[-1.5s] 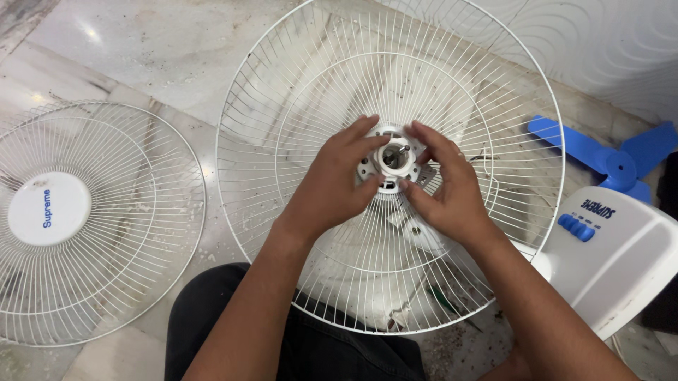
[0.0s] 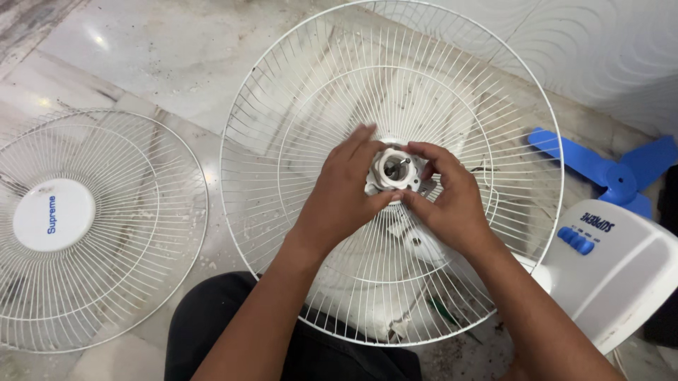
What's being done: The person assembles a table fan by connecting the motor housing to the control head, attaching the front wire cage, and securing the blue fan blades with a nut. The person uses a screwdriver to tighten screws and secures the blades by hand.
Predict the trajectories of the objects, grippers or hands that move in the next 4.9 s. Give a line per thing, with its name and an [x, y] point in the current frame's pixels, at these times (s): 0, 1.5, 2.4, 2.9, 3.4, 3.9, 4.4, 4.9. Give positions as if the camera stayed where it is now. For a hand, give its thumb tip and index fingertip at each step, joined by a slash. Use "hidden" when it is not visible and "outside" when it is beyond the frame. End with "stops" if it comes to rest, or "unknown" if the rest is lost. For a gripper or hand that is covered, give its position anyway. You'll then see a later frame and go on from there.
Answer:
left hand: [399, 196]/[385, 145] [386, 188]/[387, 151] [379, 177]/[383, 147] [389, 189]/[390, 138] [373, 170]/[379, 135] [382, 181]/[384, 136] [377, 186]/[381, 140] [377, 174]/[374, 141]
right hand: [397, 198]/[409, 146] [397, 201]/[415, 132] [399, 194]/[413, 144] [399, 194]/[409, 143] [395, 195]/[405, 157] [395, 196]/[397, 147] [393, 193]/[394, 147] [391, 195]/[395, 141]

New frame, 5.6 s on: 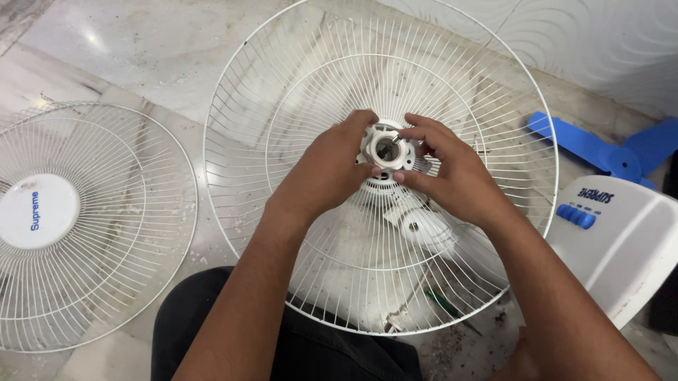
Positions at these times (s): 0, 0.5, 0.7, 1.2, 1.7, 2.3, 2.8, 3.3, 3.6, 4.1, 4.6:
left hand: [379, 173]/[376, 134] [381, 176]/[383, 132] [381, 177]/[384, 137] [376, 163]/[375, 133] [374, 163]/[374, 127] [375, 166]/[381, 131] [368, 156]/[379, 124] [374, 165]/[382, 129] [371, 158]/[382, 128] [381, 170]/[376, 128] [374, 162]/[376, 121]
right hand: [392, 180]/[395, 130] [391, 178]/[400, 137] [394, 176]/[408, 151] [395, 183]/[394, 132] [396, 180]/[409, 151] [393, 180]/[404, 145] [392, 180]/[399, 136] [393, 182]/[404, 143] [389, 186]/[394, 125] [389, 181]/[390, 128] [389, 182]/[400, 143]

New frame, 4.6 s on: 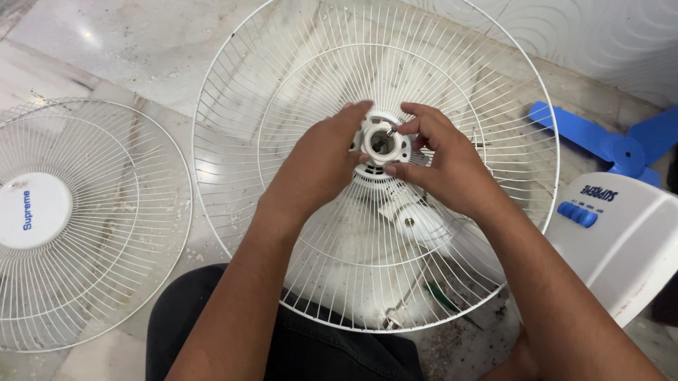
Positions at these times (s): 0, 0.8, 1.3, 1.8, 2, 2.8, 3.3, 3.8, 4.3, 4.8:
left hand: [369, 154]/[372, 111] [378, 168]/[372, 116] [382, 165]/[379, 127] [371, 157]/[377, 125] [381, 165]/[385, 124] [368, 157]/[370, 117] [370, 159]/[371, 120] [377, 165]/[385, 121] [372, 160]/[385, 126] [513, 115]/[552, 44]
right hand: [385, 175]/[397, 134] [384, 177]/[387, 121] [383, 176]/[388, 123] [387, 174]/[400, 134] [387, 171]/[398, 125] [382, 174]/[397, 134] [387, 171]/[390, 126] [382, 174]/[390, 129] [385, 173]/[399, 141] [567, 138]/[593, 98]

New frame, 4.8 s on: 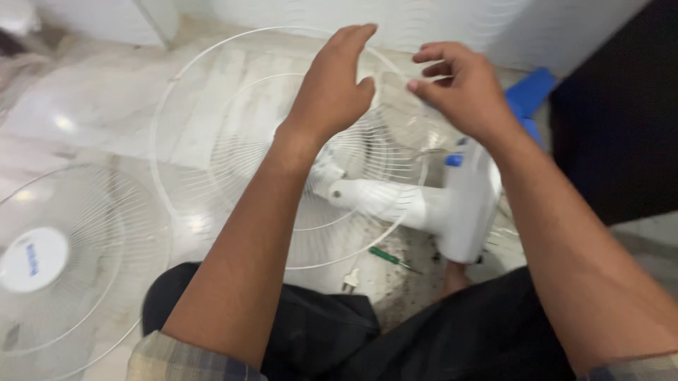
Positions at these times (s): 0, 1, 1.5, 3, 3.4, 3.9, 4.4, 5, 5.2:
blue three-blade fan propeller: [516, 108] [516, 108] [507, 116] [328, 64] [315, 79] [328, 53] [319, 93] stops
blue blade cap nut: hidden hidden hidden [250, 108] [243, 128] [236, 129] [149, 124] [196, 107] [185, 104]
left hand: [366, 80]/[369, 27] [536, 191]/[529, 176] [543, 169]/[538, 165] [252, 78]/[264, 101] [239, 101]/[242, 108] [229, 103]/[240, 107] [111, 116]/[140, 113] [207, 92]/[197, 71] [194, 95]/[194, 75]
right hand: [410, 89]/[419, 58] [549, 182]/[553, 164] [551, 172]/[550, 170] [412, 123]/[402, 118] [400, 124]/[392, 123] [390, 103]/[380, 87] [403, 114]/[377, 89] [403, 119]/[372, 100] [401, 121]/[371, 102]

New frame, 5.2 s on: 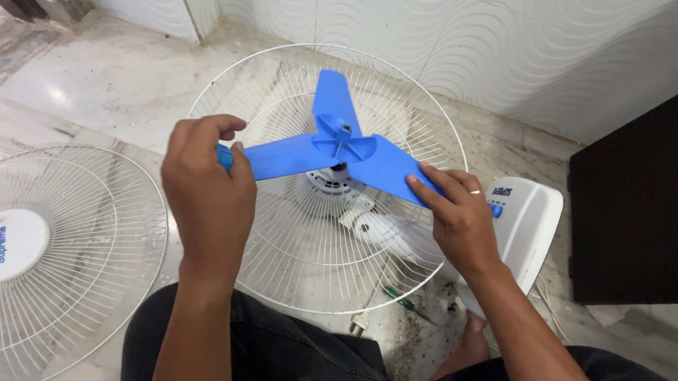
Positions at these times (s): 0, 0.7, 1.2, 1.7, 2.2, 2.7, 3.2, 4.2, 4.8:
blue three-blade fan propeller: [342, 141] [357, 110] [387, 106] [364, 146] [358, 140] [355, 144] [355, 146] [342, 164] [336, 169]
blue blade cap nut: [224, 156] [112, 169] [248, 157] [209, 163] [179, 158] [171, 148] [174, 153] [303, 169] [312, 167]
left hand: [234, 148]/[239, 129] [134, 125]/[114, 119] [270, 140]/[242, 121] [190, 122]/[221, 121] [217, 140]/[199, 127] [209, 126]/[195, 116] [215, 142]/[207, 124] [320, 169]/[312, 150] [334, 160]/[312, 141]
right hand: [432, 201]/[408, 178] [440, 180]/[434, 155] [452, 181]/[440, 176] [441, 198]/[428, 191] [432, 198]/[420, 191] [429, 199]/[418, 186] [392, 201]/[409, 161] [342, 185]/[334, 146] [339, 192]/[321, 143]

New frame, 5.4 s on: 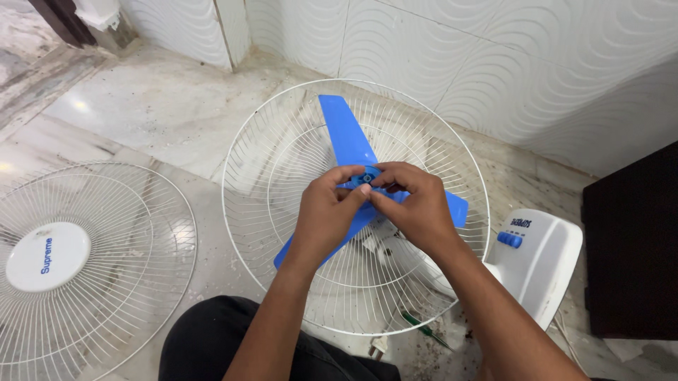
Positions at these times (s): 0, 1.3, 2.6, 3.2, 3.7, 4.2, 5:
blue blade cap nut: [367, 178] [380, 160] [369, 171] [365, 172] stops
left hand: [367, 188]/[363, 171] [368, 166]/[371, 149] [365, 176]/[370, 153] [365, 181]/[373, 158] [360, 175]/[358, 157] [354, 174]/[355, 160] [363, 184]/[361, 157]
right hand: [369, 194]/[373, 183] [389, 166]/[379, 158] [380, 180]/[378, 165] [371, 190]/[372, 165] [367, 189]/[371, 159] stops

